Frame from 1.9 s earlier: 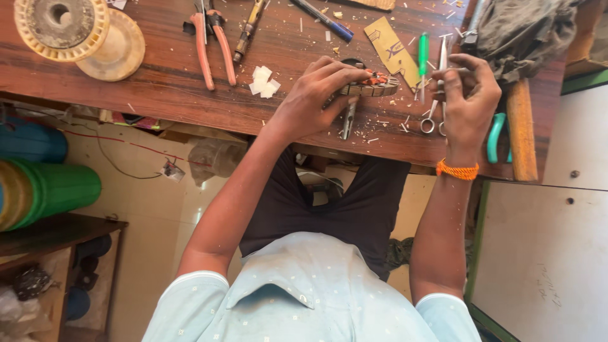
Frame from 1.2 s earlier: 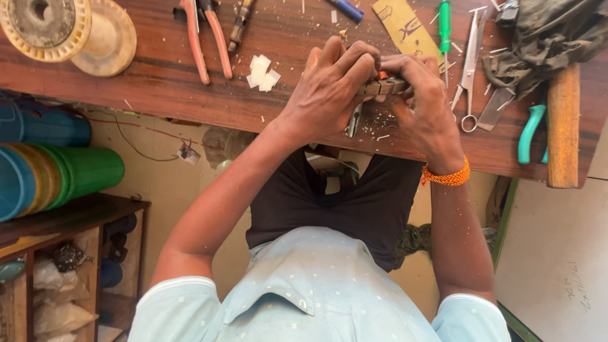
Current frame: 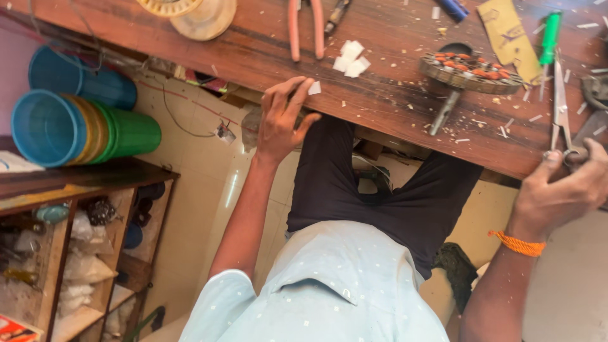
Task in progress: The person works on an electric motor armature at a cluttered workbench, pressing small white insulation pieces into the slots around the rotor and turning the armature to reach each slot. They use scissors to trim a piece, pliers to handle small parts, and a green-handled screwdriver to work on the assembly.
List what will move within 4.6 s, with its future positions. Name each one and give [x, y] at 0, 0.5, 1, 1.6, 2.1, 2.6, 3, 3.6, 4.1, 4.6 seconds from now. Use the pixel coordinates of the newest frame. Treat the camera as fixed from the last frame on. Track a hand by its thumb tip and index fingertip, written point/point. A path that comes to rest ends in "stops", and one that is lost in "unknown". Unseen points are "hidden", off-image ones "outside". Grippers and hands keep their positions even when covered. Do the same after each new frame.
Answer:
steel scissors: [561, 114] [542, 173] [407, 188] [408, 188] [415, 190] [430, 176] [414, 185] [417, 186] [496, 180] [570, 121]
small white insulation piece: [314, 88] [339, 114] [407, 151] [408, 154] [407, 153] [408, 144] [416, 158] [419, 161] [421, 150] [404, 163]
left hand: [323, 115]/[312, 82] [333, 113]/[336, 104] [404, 147]/[407, 145] [405, 149]/[408, 148] [404, 146]/[406, 146] [405, 145]/[414, 125] [414, 152]/[416, 152] [419, 153]/[419, 156] [414, 147]/[415, 146] [398, 161]/[398, 157]
right hand: [551, 171]/[576, 155] [517, 203]/[549, 177] [389, 241]/[375, 210] [391, 236]/[383, 205] [397, 235]/[395, 225] [399, 228]/[396, 200] [393, 238]/[384, 208] [393, 240]/[386, 212] [466, 211]/[463, 192] [554, 152]/[556, 124]

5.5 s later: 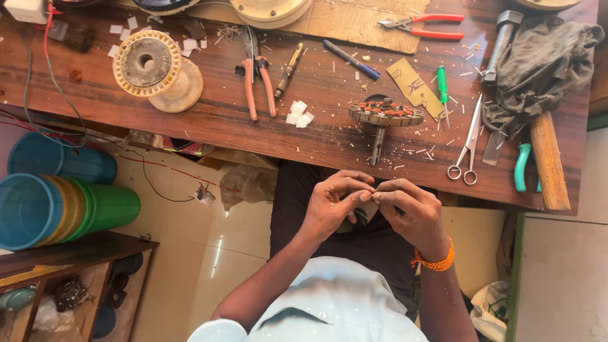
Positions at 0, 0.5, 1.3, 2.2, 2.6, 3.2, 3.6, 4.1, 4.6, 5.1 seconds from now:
motor armature with copper windings and shaft: [385, 115] [385, 115] [385, 115] [385, 115] [385, 115] [385, 115] [385, 115] [385, 115] [385, 115] [398, 116]
small white insulation piece: [373, 196] [364, 192] [361, 170] [358, 185] [359, 192] [357, 185] [360, 197] [353, 207] [391, 203] [405, 233]
left hand: [365, 194]/[371, 191] [359, 193]/[360, 189] [357, 178]/[356, 168] [353, 185]/[356, 180] [353, 189]/[354, 189] [349, 185]/[349, 182] [357, 204]/[360, 189] [351, 212]/[344, 205] [373, 214]/[387, 179] [388, 166]/[400, 126]
right hand: [376, 196]/[378, 194] [365, 195]/[368, 190] [366, 169]/[361, 169] [360, 188]/[364, 185] [364, 192]/[365, 189] [363, 183]/[363, 180] [367, 192]/[368, 188] [360, 203]/[360, 202] [395, 205]/[388, 201] [410, 237]/[413, 234]

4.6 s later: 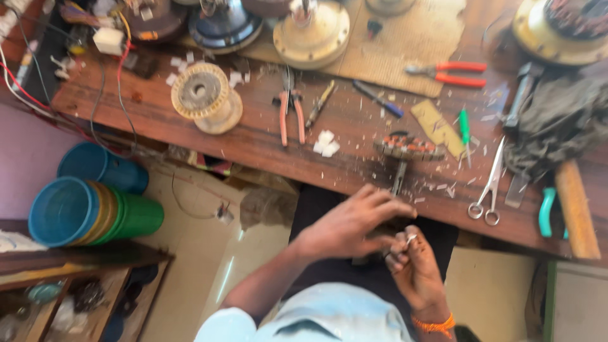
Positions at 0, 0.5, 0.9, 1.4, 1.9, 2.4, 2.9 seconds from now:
motor armature with copper windings and shaft: [408, 149] [418, 154] [409, 154] [413, 150] [414, 152] [420, 150] [425, 148]
small white insulation piece: [410, 238] [424, 270] [426, 259] [446, 259] [448, 177] [430, 156] [436, 152]
left hand: [393, 246]/[408, 212] [409, 201]/[422, 163] [400, 168]/[420, 143] [417, 156]/[424, 108] [413, 162]/[419, 113] [414, 156]/[432, 123] [421, 152]/[426, 138]
right hand: [414, 241]/[408, 236] [428, 275]/[432, 273] [432, 262]/[433, 260] [451, 258]/[455, 255] [455, 179]/[459, 175] [436, 156]/[438, 153] [440, 154]/[446, 150]

